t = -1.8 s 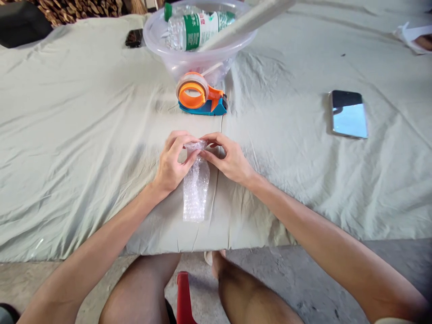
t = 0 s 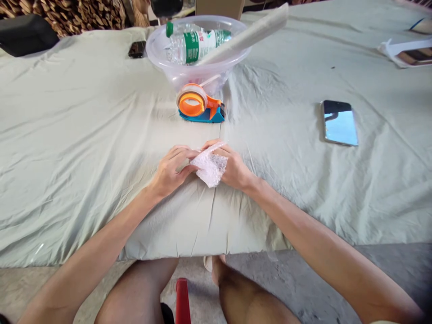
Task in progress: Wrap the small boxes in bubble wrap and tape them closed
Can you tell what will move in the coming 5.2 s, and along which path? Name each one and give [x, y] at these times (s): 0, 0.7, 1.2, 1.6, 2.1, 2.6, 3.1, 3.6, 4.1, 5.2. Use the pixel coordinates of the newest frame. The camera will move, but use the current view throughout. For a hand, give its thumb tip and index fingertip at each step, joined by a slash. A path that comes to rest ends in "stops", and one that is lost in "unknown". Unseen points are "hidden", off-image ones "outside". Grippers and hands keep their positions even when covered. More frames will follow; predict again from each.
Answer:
clear bubble wrap sheet: [209, 166] [199, 151] [200, 153] [201, 154] [204, 158] [201, 163] [203, 166] [203, 165] [205, 169] [204, 169]
left hand: [201, 165]/[201, 157] [195, 158]/[189, 137] [190, 158]/[199, 152] [199, 165]/[204, 157] [196, 164]/[206, 149] [202, 172]/[202, 150] [194, 171]/[202, 153] [206, 171]/[204, 154] [205, 173]/[205, 165] [206, 176]/[207, 166]
right hand: [199, 167]/[202, 162] [197, 165]/[207, 163] [196, 160]/[212, 157] [199, 155]/[214, 158] [202, 153]/[207, 151] [202, 155]/[201, 154] [198, 176]/[199, 155] [202, 174]/[204, 160] [221, 163]/[209, 155] [269, 258]/[276, 235]

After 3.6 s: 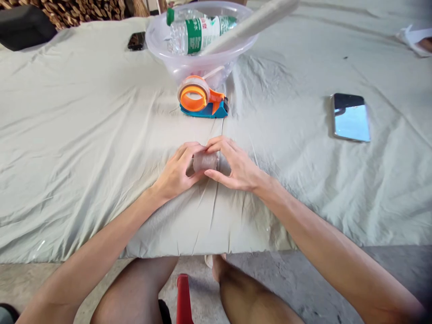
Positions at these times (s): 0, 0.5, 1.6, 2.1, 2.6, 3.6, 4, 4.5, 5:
strip of clear tape: hidden hidden [280, 237] [284, 247] [321, 235] [209, 148] [208, 149] hidden hidden
left hand: [209, 168]/[207, 150] [208, 170]/[207, 162] [209, 173]/[210, 162] [208, 173]/[209, 161] [207, 171]/[207, 161] [205, 169]/[206, 161] [205, 168]/[205, 161] [208, 169]/[205, 160] [209, 168]/[203, 163]
right hand: [205, 171]/[206, 156] [224, 159]/[212, 151] [273, 257]/[281, 235] [294, 254]/[283, 256] [340, 230]/[335, 232] [210, 139]/[201, 145] [209, 141]/[201, 148] [208, 150]/[206, 159] [211, 151]/[203, 158]

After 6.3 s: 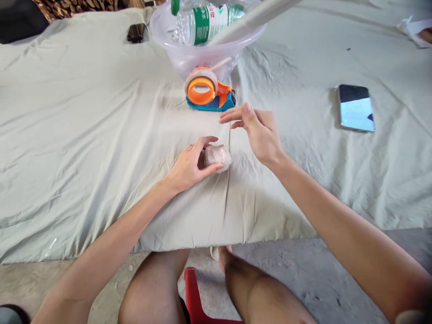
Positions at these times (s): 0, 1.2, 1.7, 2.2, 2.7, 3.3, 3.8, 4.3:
clear bubble wrap sheet: [217, 157] [215, 152] [212, 150] [214, 151] [210, 150] [210, 145] [214, 152] [214, 151]
strip of clear tape: hidden hidden hidden [228, 146] [226, 146] [234, 145] [261, 146] [264, 136]
left hand: [224, 165]/[216, 141] [214, 161]/[221, 129] [210, 162]/[216, 138] [214, 153]/[214, 139] [211, 147]/[208, 137] [212, 147]/[212, 137] [218, 153]/[219, 140] [220, 157]/[216, 138]
right hand: [242, 98]/[219, 127] [223, 146]/[219, 129] [234, 136]/[230, 123] [223, 144]/[224, 125] [231, 139]/[228, 143] [245, 135]/[237, 138] [292, 129]/[269, 118] [254, 165]/[248, 156]

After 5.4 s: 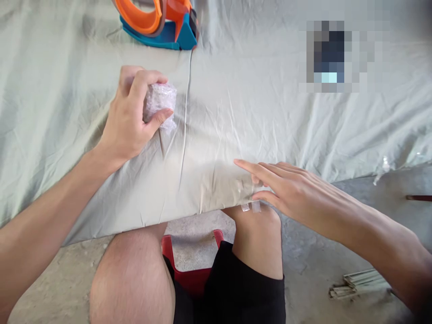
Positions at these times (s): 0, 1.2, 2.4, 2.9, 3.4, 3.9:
clear bubble wrap sheet: [161, 105] [157, 104] [163, 101] [161, 94] [163, 112] [173, 127]
small brown and white box: hidden hidden hidden [165, 91] [157, 74] [160, 89]
strip of clear tape: [256, 194] [250, 204] stops
left hand: [178, 129]/[162, 82] [167, 107]/[156, 60] [144, 77]/[144, 86] [113, 74]/[106, 41] [169, 106]/[150, 51] [157, 114]/[155, 64]
right hand: [256, 186]/[234, 160] [179, 43]/[156, 45] [165, 101]/[157, 45] [178, 80]/[164, 41] [182, 83]/[137, 36] [159, 106]/[156, 62]

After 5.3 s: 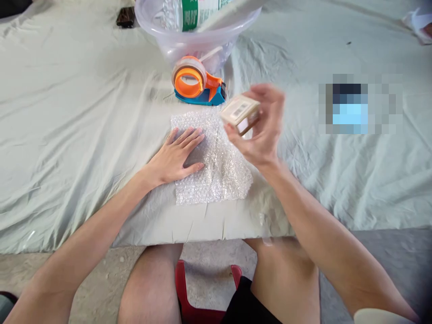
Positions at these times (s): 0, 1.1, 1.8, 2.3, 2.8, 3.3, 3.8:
small brown and white box: hidden [205, 138] [210, 135] [209, 136] [210, 136] [211, 130] [207, 135]
left hand: [202, 166]/[205, 136] [198, 159]/[202, 127] [197, 158]/[198, 129] [198, 158]/[199, 128] [197, 158]/[198, 129] [197, 159]/[200, 130] [194, 159]/[213, 136]

